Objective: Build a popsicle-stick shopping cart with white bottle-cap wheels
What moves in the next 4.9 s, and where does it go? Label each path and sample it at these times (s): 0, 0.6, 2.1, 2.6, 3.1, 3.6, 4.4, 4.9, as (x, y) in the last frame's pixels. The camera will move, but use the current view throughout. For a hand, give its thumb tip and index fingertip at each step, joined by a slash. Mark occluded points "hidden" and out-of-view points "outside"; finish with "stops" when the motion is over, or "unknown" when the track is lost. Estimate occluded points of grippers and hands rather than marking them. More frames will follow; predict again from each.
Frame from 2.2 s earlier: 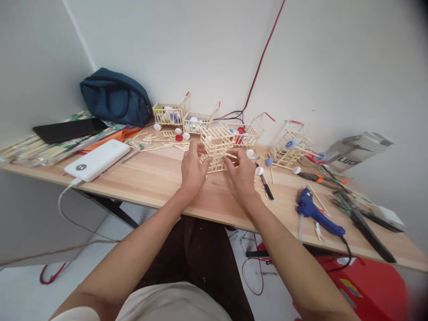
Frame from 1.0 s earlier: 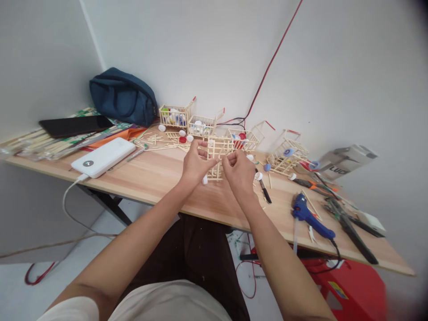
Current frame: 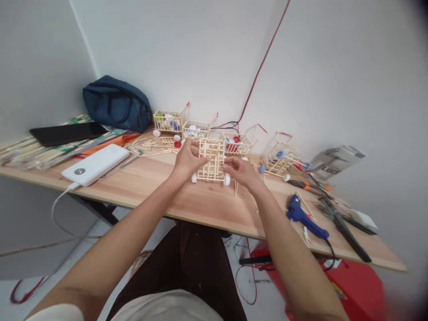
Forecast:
short wooden stick: (235, 188) (235, 188) (224, 175) (223, 175) (224, 175) (224, 172) (218, 172) (209, 176)
right hand: (219, 167)/(220, 164) (215, 170)/(220, 164) (219, 178)/(220, 177) (219, 177)/(220, 178) (219, 176)/(222, 175) (219, 169)/(223, 161) (216, 169)/(220, 161) (210, 170)/(207, 170)

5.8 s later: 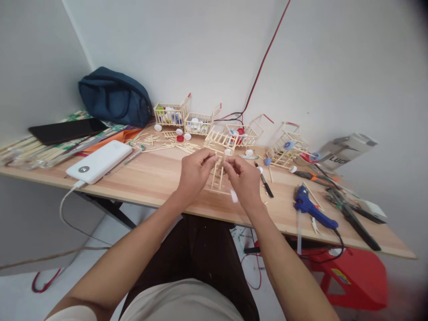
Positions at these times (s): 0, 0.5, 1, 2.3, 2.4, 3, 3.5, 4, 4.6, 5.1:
stick axle with one white bottle cap: (260, 174) (260, 174) (260, 174) (257, 150) (242, 150) (245, 169) (240, 174) (243, 172) (250, 155) (207, 144)
short wooden stick: (221, 175) (224, 179) (225, 181) (244, 180) stops
left hand: (217, 157)/(217, 164) (218, 160)/(218, 169) (220, 166)/(220, 169) (218, 166)/(217, 165) (219, 166)/(219, 164) (211, 159)/(214, 159) (209, 154)/(213, 154) (210, 160)/(214, 161) stops
right hand: (224, 162)/(223, 167) (226, 166)/(225, 169) (225, 169)/(224, 172) (267, 161)/(264, 161) (255, 161)/(252, 161) (259, 175)/(255, 177) (244, 169)/(242, 163) (254, 179)/(253, 177) (260, 167)/(259, 167) (224, 156)/(222, 155)

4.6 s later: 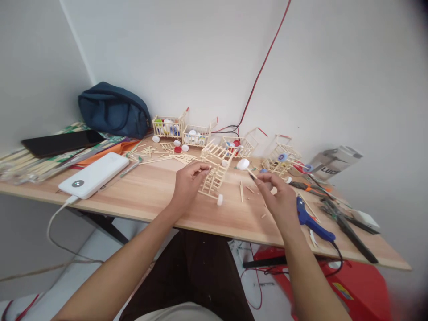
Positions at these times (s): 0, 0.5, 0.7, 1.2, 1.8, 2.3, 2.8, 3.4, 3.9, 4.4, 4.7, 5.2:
stick axle with one white bottle cap: (247, 169) (205, 158) (204, 161) (217, 161) (208, 165) (211, 157) (242, 179) (260, 201) stops
left hand: (208, 171)/(211, 171) (208, 171)/(211, 171) (208, 171)/(211, 171) (209, 172)/(211, 172) (213, 175)/(215, 174) (210, 180)/(208, 183) (205, 175)/(206, 177) (201, 171)/(204, 172) (204, 172)/(206, 171) (208, 178)/(211, 177) (203, 178)/(208, 176) (197, 188)/(199, 181)
right hand: (258, 181)/(257, 180) (222, 171)/(220, 169) (221, 170)/(219, 170) (233, 172)/(231, 171) (220, 175)/(220, 175) (218, 172)/(220, 173) (254, 183)/(253, 187) (218, 181)/(223, 178) (223, 177)/(226, 172) (219, 190)/(230, 177) (216, 199)/(227, 187) (225, 199)/(225, 190)

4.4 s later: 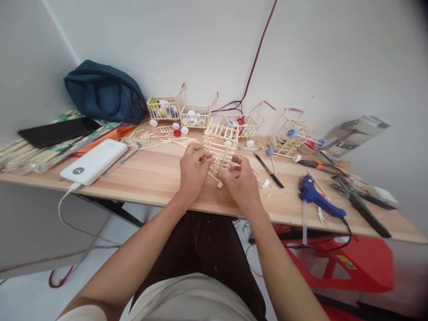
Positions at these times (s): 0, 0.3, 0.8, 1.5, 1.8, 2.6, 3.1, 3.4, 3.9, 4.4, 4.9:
left hand: (208, 159)/(212, 158) (202, 160)/(208, 157) (197, 170)/(199, 164) (201, 168)/(203, 160) (200, 169)/(203, 159) (200, 174)/(202, 169) (205, 157)/(208, 151) (211, 152)/(217, 146) (210, 154)/(214, 147) (218, 152)/(220, 152) (216, 150)/(219, 151)
right hand: (220, 171)/(232, 157) (217, 181)/(230, 167) (228, 180)/(227, 171) (228, 175)/(228, 163) (228, 175)/(228, 162) (227, 168)/(229, 168) (228, 159)/(233, 152) (228, 159)/(234, 150) (226, 156)/(234, 147) (229, 155)/(233, 147) (230, 156)/(234, 148)

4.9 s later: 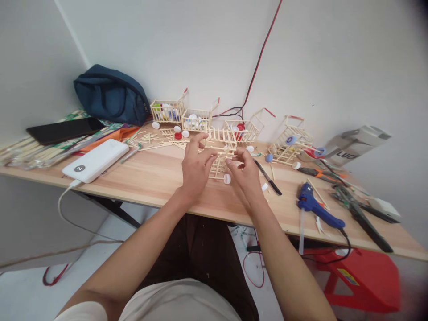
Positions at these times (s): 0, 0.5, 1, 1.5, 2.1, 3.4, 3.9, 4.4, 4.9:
left hand: (214, 155)/(217, 155) (214, 154)/(216, 155) (214, 155)/(215, 157) (214, 159)/(217, 160) (215, 162)/(219, 163) (202, 163)/(205, 148) (201, 168)/(204, 153) (205, 162)/(208, 152) (215, 158)/(216, 158)
right hand: (228, 161)/(232, 154) (227, 158)/(235, 140) (237, 158)/(241, 147) (222, 166)/(219, 166) (223, 165)/(219, 163) (223, 164)/(222, 164) (222, 167)/(224, 165) (221, 164)/(222, 164) (222, 162)/(221, 163)

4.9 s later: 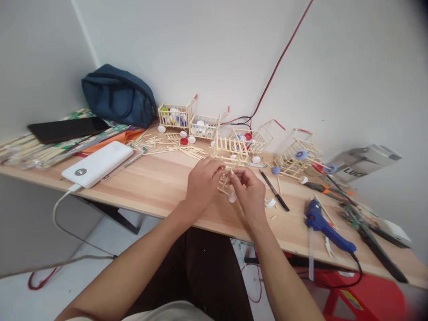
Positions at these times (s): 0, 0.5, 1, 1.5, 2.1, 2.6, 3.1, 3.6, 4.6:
left hand: (224, 169)/(226, 169) (225, 166)/(224, 173) (228, 168)/(229, 169) (207, 171)/(211, 163) (213, 168)/(215, 153) (215, 167)/(219, 155) (214, 171)/(214, 159) (212, 173)/(211, 159) (222, 172)/(223, 171)

